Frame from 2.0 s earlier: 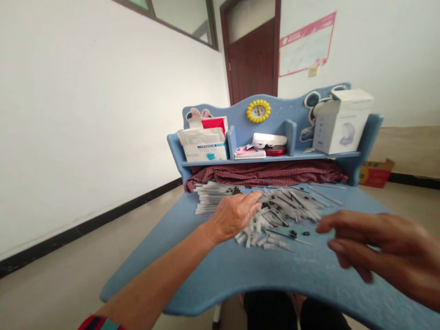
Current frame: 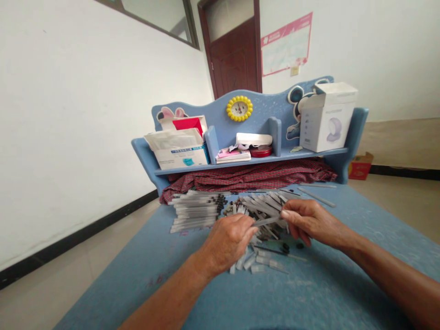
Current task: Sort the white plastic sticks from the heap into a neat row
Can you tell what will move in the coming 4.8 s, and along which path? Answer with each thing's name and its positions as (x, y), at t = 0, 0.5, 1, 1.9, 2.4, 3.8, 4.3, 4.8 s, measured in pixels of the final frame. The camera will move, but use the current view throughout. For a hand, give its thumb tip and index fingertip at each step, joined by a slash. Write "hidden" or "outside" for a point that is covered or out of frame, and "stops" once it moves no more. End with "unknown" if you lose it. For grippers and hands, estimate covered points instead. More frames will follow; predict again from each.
translucent white pen barrel: (266, 221) (266, 222) (265, 222) (267, 223) (231, 203) (248, 210) (263, 226) (274, 231)
left hand: (255, 229)/(253, 234) (255, 229)/(254, 233) (256, 230)/(253, 234) (255, 232)/(253, 235) (227, 208)/(225, 214) (243, 217)/(240, 224) (256, 233)/(255, 233) (259, 237)/(249, 244)
right hand: (279, 217)/(287, 226) (278, 219)/(281, 223) (277, 216)/(282, 227) (280, 219)/(285, 214) (300, 191)/(307, 186) (283, 233)/(283, 236) (280, 223)/(284, 233) (296, 233)/(311, 249)

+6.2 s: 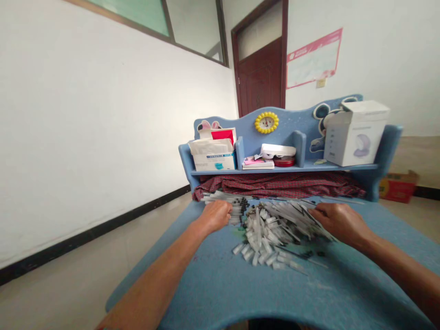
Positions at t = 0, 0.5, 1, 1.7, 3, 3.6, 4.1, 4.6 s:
translucent white pen barrel: hidden hidden (297, 219) (295, 225) (295, 226) (295, 229) (296, 227) (268, 222)
left hand: (227, 216)/(228, 220) (222, 222)/(225, 226) (283, 226)/(284, 229) (280, 232)/(286, 233) (284, 233)/(287, 236) (285, 233)/(289, 236) (286, 235)/(289, 237) (263, 223)/(263, 230)
right hand: (310, 210)/(318, 221) (314, 214)/(316, 224) (307, 212)/(319, 236) (304, 221)/(313, 237) (303, 225)/(306, 228) (304, 224)/(314, 237) (307, 223)/(311, 220) (333, 215)/(337, 209)

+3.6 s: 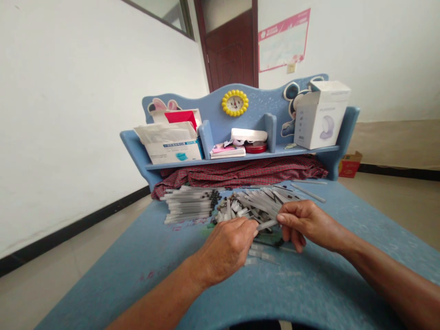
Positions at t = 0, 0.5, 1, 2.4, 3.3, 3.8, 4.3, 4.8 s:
translucent white pen barrel: (265, 225) (266, 223) (237, 220) (247, 228) (264, 219) (278, 304) (336, 232) (275, 200)
left hand: (255, 232)/(260, 234) (255, 233)/(260, 234) (231, 224)/(231, 231) (240, 237)/(241, 239) (246, 228)/(245, 234) (249, 328)/outside outside (268, 254)/(262, 245)
right hand: (274, 219)/(285, 230) (277, 218)/(281, 213) (302, 205)/(306, 197) (294, 239)/(287, 237) (285, 216)/(294, 226) (328, 323)/outside (360, 253)/(370, 268) (278, 200)/(287, 204)

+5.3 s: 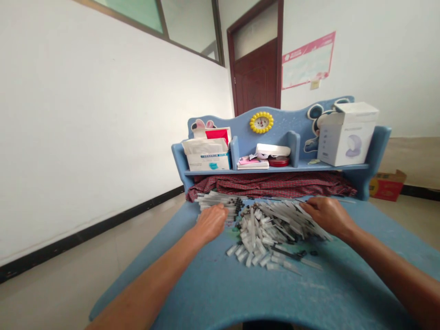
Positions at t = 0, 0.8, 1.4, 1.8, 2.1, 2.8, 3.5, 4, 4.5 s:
translucent white pen barrel: hidden hidden (290, 228) (276, 237) (271, 229) (273, 226) (284, 223) (278, 223) (279, 224)
translucent white pen with black end: hidden hidden (207, 224) (207, 224) (180, 248) (201, 232) (204, 225) stops
left hand: (221, 218)/(225, 222) (222, 216)/(222, 219) (277, 237)/(279, 236) (266, 239)/(264, 227) (176, 240)/(174, 237) (201, 234)/(206, 234) (269, 227)/(270, 229) (265, 229)/(268, 230) (266, 230)/(270, 230)
right hand: (301, 204)/(309, 216) (304, 209)/(310, 221) (295, 222)/(311, 242) (290, 239)/(306, 251) (293, 233)/(305, 247) (293, 232)/(305, 243) (295, 221)/(304, 231) (292, 218)/(302, 232) (292, 221)/(296, 226)

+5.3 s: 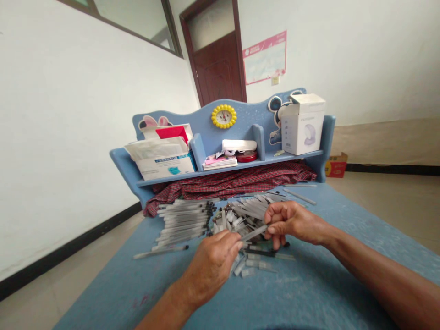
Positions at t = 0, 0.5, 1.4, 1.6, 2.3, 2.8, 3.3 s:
translucent white pen barrel: (254, 234) (252, 230) (221, 235) (223, 233) (238, 245) (242, 246) (243, 247)
thin black pen refill: hidden hidden (272, 225) (270, 238) hidden hidden hidden
left hand: (240, 242)/(244, 246) (239, 240)/(243, 246) (208, 240)/(204, 254) (211, 240)/(205, 252) (227, 250)/(225, 262) (230, 253)/(230, 264) (232, 255)/(231, 265)
right hand: (265, 231)/(267, 224) (267, 224)/(270, 220) (290, 214)/(291, 216) (292, 219)/(292, 221) (285, 218)/(284, 219) (278, 224)/(283, 227) (274, 223)/(278, 227)

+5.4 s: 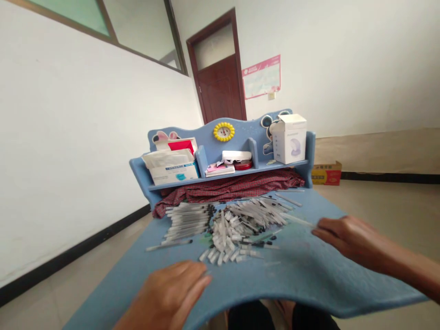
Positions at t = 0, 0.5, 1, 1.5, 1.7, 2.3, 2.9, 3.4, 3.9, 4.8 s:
translucent white pen barrel: (301, 222) (268, 208) (271, 213) hidden hidden hidden hidden hidden hidden hidden
translucent white pen with black end: (169, 245) (169, 245) (169, 245) (176, 249) (176, 246) (212, 238) (254, 228) stops
left hand: (213, 272)/(214, 276) (255, 244)/(253, 241) (241, 249)/(238, 250) (169, 250)/(175, 255) (171, 251)/(175, 254) (245, 232)/(245, 234) (246, 235)/(249, 237) stops
right hand: (315, 232)/(328, 245) (267, 206)/(277, 214) (273, 209)/(283, 219) (269, 216)/(280, 226) (264, 220)/(275, 230) (255, 218)/(267, 230) (258, 223)/(269, 231) (259, 220)/(270, 233) (259, 223)/(263, 226) (260, 228)/(265, 227)

